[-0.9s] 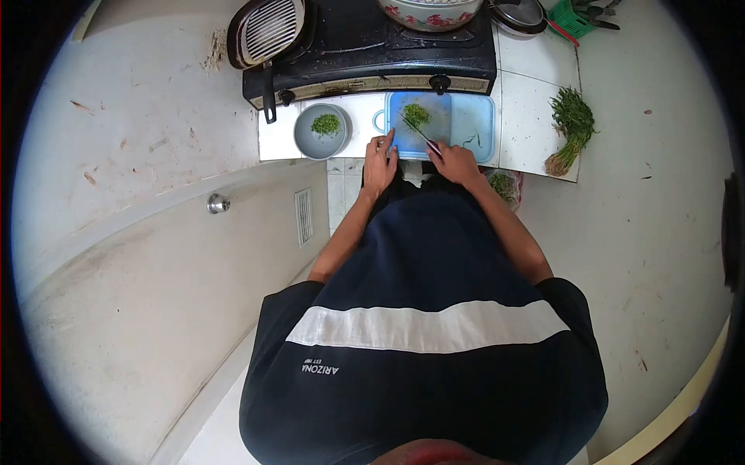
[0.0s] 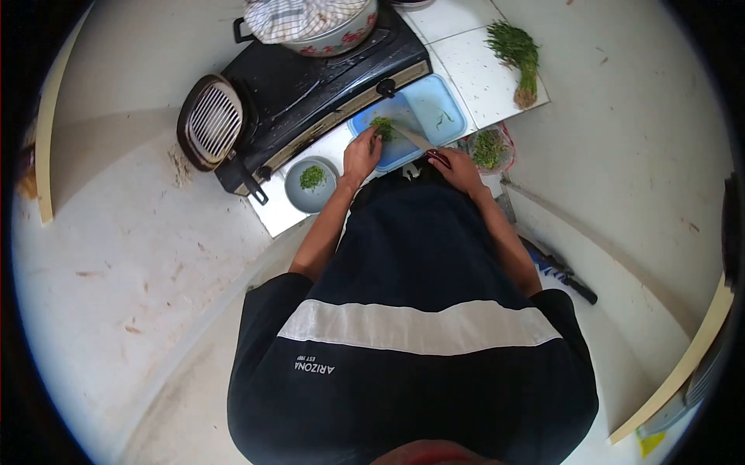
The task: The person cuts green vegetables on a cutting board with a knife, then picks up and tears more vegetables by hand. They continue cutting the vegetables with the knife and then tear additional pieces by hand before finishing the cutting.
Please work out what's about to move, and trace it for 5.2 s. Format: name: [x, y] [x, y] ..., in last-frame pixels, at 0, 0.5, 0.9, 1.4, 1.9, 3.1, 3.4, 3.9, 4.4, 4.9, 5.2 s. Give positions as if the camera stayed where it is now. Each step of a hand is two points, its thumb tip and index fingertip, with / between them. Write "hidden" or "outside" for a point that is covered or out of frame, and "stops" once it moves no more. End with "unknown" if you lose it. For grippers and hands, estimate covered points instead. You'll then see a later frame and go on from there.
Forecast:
red-handled kitchen knife: [421, 144] [463, 178] [476, 182] [481, 173] [486, 161] [401, 70] [392, 74] [390, 76] [395, 109] [434, 109] [421, 107]
small green vegetable sprig: [443, 117] [443, 117] [443, 117] [440, 122] [441, 109] [399, 107] [392, 112] [392, 123] [394, 142] [405, 137] [400, 137]
left hand: [380, 138]/[378, 124] [434, 116]/[440, 108] [437, 117]/[445, 110] [438, 118]/[445, 119] [440, 110]/[443, 107] [389, 106]/[380, 91] [388, 113]/[375, 96] [386, 125]/[366, 97] [381, 144]/[376, 101] [393, 146]/[399, 132] [385, 139]/[391, 132]
right hand: [431, 160]/[436, 154] [460, 190]/[464, 193] [471, 197]/[475, 198] [480, 186]/[484, 184] [483, 173]/[485, 176] [401, 108]/[408, 98] [393, 109]/[401, 102] [387, 113]/[393, 105] [389, 145]/[394, 132] [402, 136]/[416, 136] [392, 137]/[405, 136]

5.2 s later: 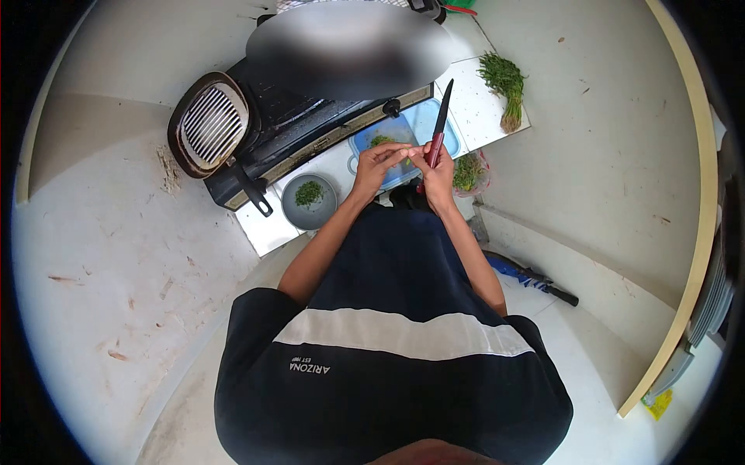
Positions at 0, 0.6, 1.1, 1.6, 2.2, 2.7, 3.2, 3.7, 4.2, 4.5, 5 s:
red-handled kitchen knife: [440, 126] [408, 162] [399, 169] [408, 166] [403, 172] [406, 170] [398, 174] [399, 169] [395, 173] stops
small green vegetable sprig: [410, 155] [368, 158] [369, 174] [379, 169] [379, 169] [377, 170] [378, 170] [377, 170] hidden hidden hidden
left hand: [404, 153]/[408, 148] [368, 159]/[367, 156] [365, 174]/[365, 172] [376, 172]/[376, 170] stops
right hand: [411, 152]/[423, 151] [419, 174]/[424, 172] [416, 176]/[420, 168] [420, 175]/[424, 169] [417, 181]/[422, 174] [419, 181]/[424, 175] [411, 184]/[416, 176] [413, 181]/[418, 173] [409, 184]/[413, 175] [404, 184]/[409, 174] [403, 183]/[409, 175]

